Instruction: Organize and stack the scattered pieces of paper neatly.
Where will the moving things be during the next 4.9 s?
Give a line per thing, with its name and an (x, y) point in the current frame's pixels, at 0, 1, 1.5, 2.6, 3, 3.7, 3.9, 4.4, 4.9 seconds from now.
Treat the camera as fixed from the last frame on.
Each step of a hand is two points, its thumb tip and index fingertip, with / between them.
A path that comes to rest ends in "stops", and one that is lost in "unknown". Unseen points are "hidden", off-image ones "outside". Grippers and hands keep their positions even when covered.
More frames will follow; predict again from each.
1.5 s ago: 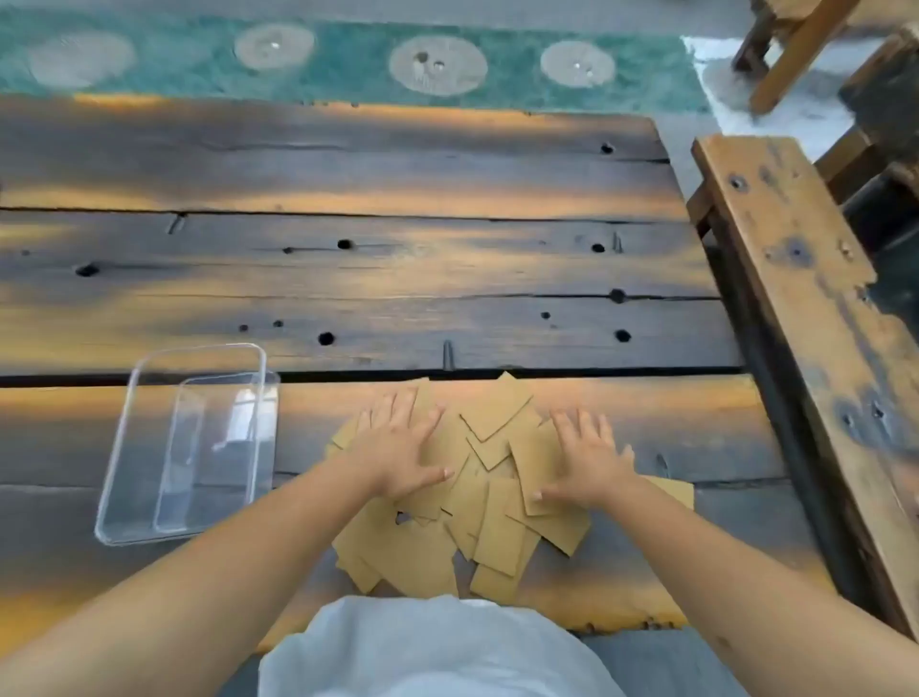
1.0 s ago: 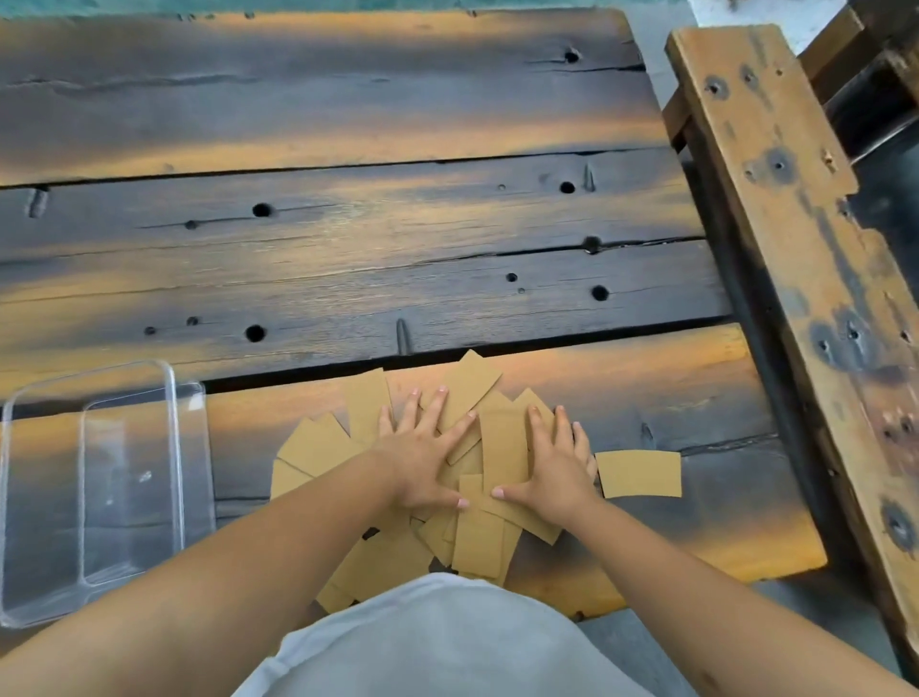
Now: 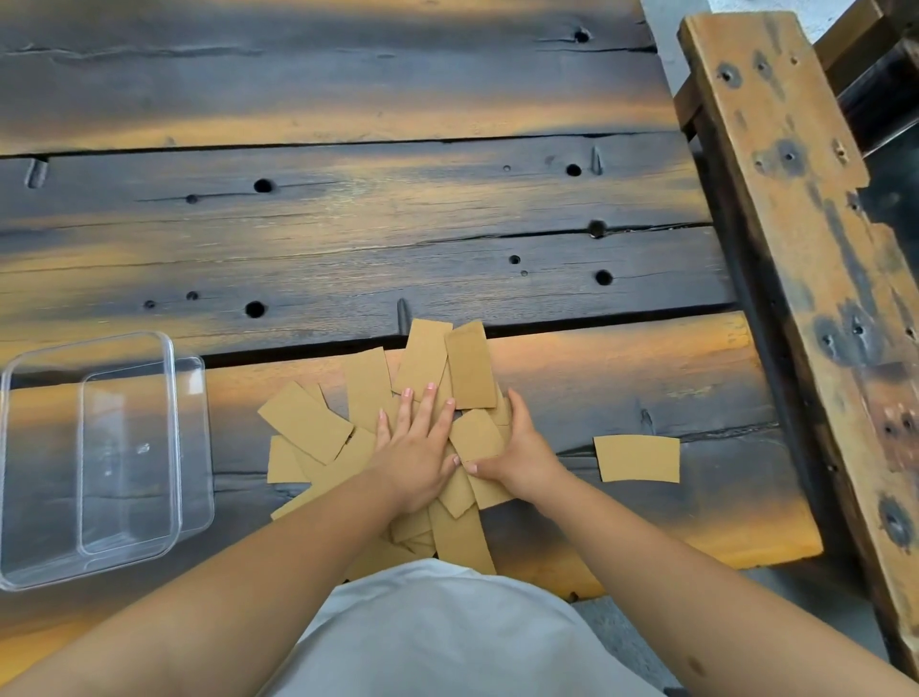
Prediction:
stack of brown paper pieces: (480, 431) (520, 430) (544, 382) (565, 390) (560, 401) (550, 404) (545, 399) (531, 406) (288, 476)
left hand: (459, 451)/(449, 397) (446, 494)/(426, 410) (522, 401)/(556, 320) (549, 381)/(562, 363) (523, 386)/(536, 347) (520, 404)/(512, 392) (521, 408)/(528, 382) (512, 408)/(506, 392) (281, 480)/(251, 481)
right hand: (462, 465)/(507, 390) (528, 449)/(533, 395) (559, 406)/(550, 356) (563, 393)/(564, 372) (581, 401)/(579, 379) (569, 421)/(562, 389) (550, 415)/(552, 393) (534, 418)/(542, 393) (325, 468)/(320, 443)

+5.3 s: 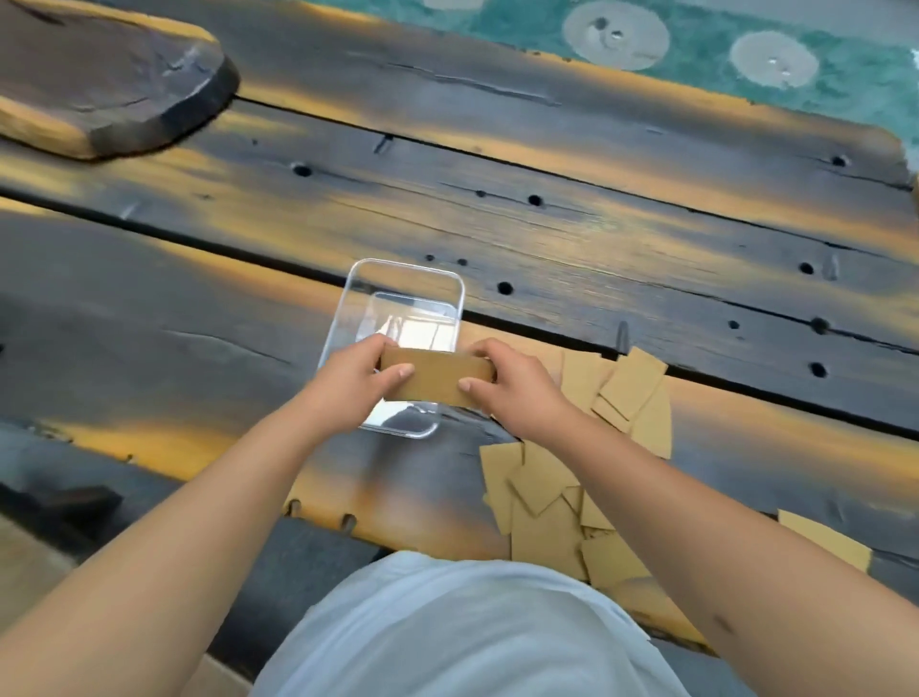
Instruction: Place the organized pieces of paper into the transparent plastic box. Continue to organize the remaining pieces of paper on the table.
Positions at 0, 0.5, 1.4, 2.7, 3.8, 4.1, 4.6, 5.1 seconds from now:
stack of brown paper pieces: (435, 377) (381, 347) (389, 313) (404, 306) stops
left hand: (409, 362)/(401, 361) (369, 329)/(347, 337) (360, 358)/(375, 325) (393, 390)/(403, 331) (540, 526)/(535, 484) (618, 524)/(625, 460) (675, 554)/(699, 476) (674, 549)/(714, 512)
right hand: (460, 378)/(463, 354) (384, 370)/(387, 310) (388, 333)/(396, 290) (457, 404)/(475, 366) (655, 574)/(679, 513) (689, 570)/(704, 506) (740, 557)/(817, 500) (699, 552)/(751, 499)

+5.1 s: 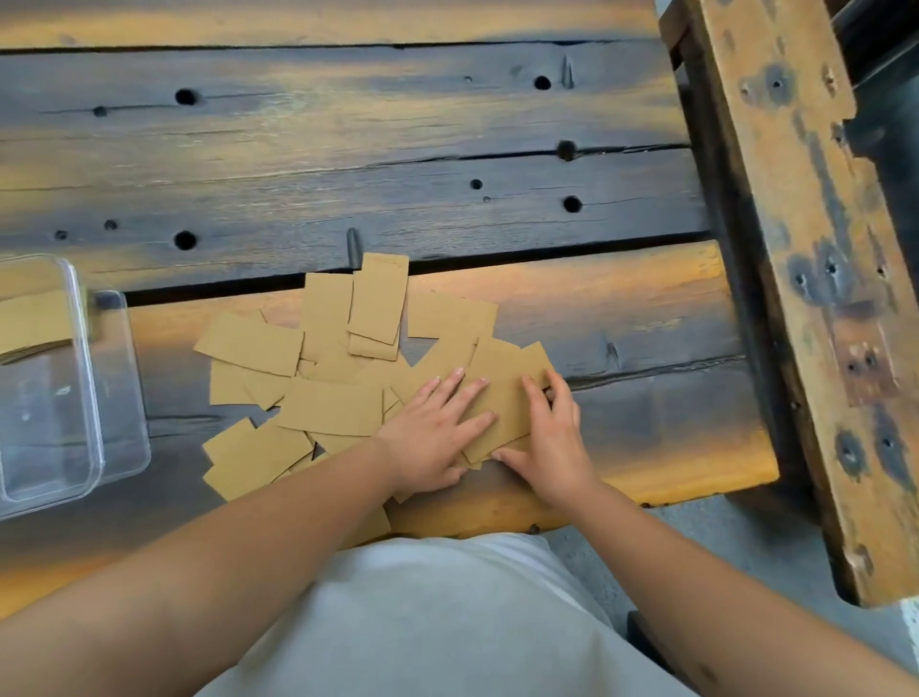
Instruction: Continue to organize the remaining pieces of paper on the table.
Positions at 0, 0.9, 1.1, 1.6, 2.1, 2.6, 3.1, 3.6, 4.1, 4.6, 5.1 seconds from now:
stack of brown paper pieces: (495, 395) (481, 401) (482, 406) (489, 409) (479, 383) (480, 378) (501, 322) (513, 346) (522, 353) (543, 360) (529, 363)
left hand: (462, 463)/(491, 408) (469, 463)/(462, 395) (466, 462)/(463, 400) (466, 461)/(464, 401) (468, 428)/(454, 373) (473, 427)/(464, 353) (491, 326)/(480, 249) (486, 360)/(482, 328) (494, 361)/(513, 303) (504, 360)/(502, 340) (497, 361)/(490, 348)
right hand: (490, 452)/(526, 377) (484, 420)/(508, 359) (481, 420)/(500, 376) (488, 426)/(497, 376) (467, 418)/(504, 360) (470, 400)/(503, 357) (522, 350)/(516, 294) (520, 359)/(526, 319) (521, 366)/(538, 340) (536, 366)/(554, 343) (563, 342)/(556, 338)

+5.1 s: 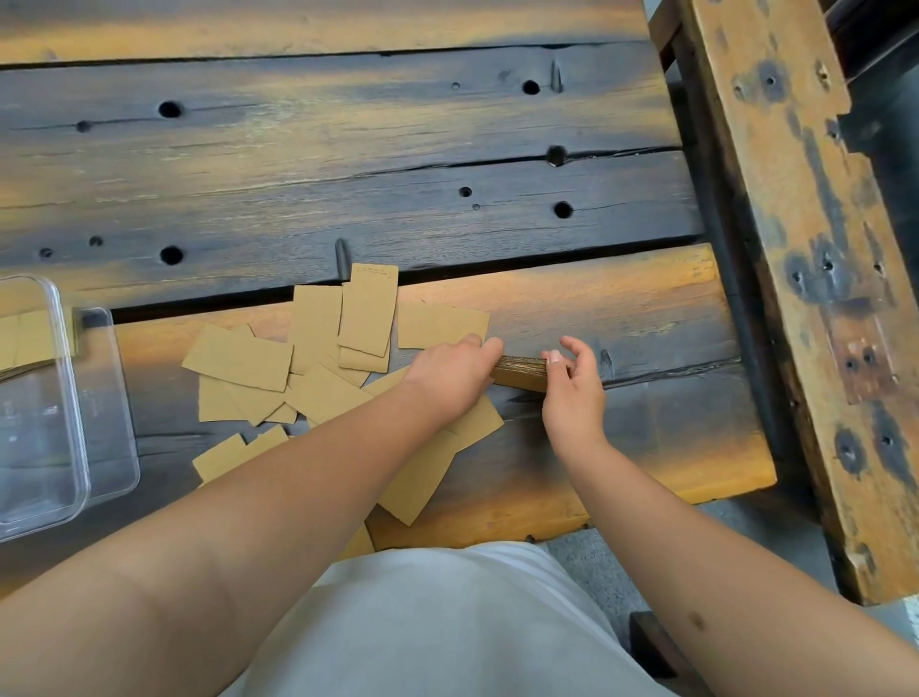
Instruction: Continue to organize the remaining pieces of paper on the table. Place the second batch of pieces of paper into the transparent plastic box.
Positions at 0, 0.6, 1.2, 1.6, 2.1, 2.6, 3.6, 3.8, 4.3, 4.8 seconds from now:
stack of brown paper pieces: (521, 372) (509, 377) (487, 383) (329, 414) outside outside outside outside outside outside
left hand: (489, 371)/(482, 358) (480, 377)/(474, 366) (455, 386)/(453, 382) (297, 429)/(279, 429) outside outside outside outside outside outside/(28, 453)
right hand: (555, 351)/(548, 347) (516, 382)/(542, 382) (501, 392)/(502, 347) (340, 423)/(347, 398) outside outside outside/(49, 398) outside/(66, 401) (3, 379)/(75, 347) outside/(48, 321)

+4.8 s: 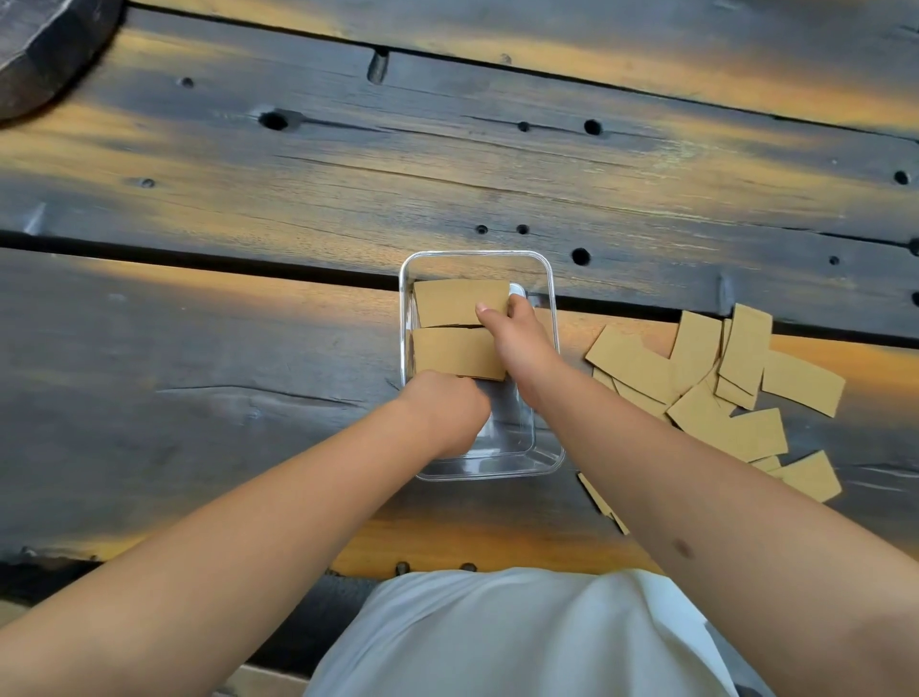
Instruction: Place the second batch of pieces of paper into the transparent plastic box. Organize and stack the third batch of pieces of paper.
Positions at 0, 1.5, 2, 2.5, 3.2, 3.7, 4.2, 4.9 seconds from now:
stack of brown paper pieces: hidden (732, 515) (771, 491) (736, 491) (731, 504) (749, 522) (764, 531) (831, 517)
left hand: (462, 409)/(465, 403) (658, 552)/(656, 527) (746, 559)/(734, 467) (731, 560)/(732, 476) (755, 573)/(723, 473) (768, 559)/(739, 496) (748, 544)/(743, 511) (833, 505)/(848, 434)
right hand: (479, 302)/(500, 293) (711, 583)/(710, 517) (791, 495)/(846, 442) (749, 494)/(787, 441) (725, 512)/(743, 481) (746, 520)/(741, 495) (768, 524)/(763, 489) (847, 521)/(830, 491)

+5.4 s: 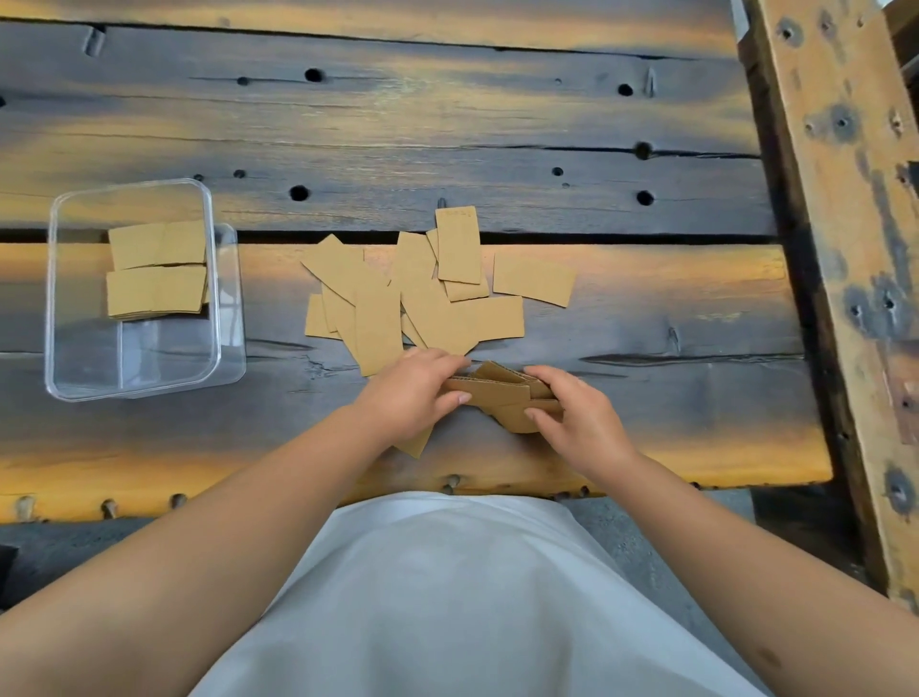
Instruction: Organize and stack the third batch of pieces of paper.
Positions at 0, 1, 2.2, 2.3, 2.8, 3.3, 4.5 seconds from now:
stack of brown paper pieces: (501, 395) (510, 380) (478, 387) (480, 390) (493, 396) (526, 418) (514, 407)
left hand: (468, 388)/(469, 355) (401, 413)/(408, 411) (456, 392)/(455, 350) (456, 394)/(452, 360) (462, 400)/(450, 388) (492, 416)/(495, 391) (491, 411)/(492, 384)
right hand: (529, 412)/(524, 367) (533, 394)/(528, 358) (514, 399)/(491, 359) (514, 402)/(501, 364) (515, 404)/(524, 380) (524, 435)/(548, 414) (542, 396)/(539, 395)

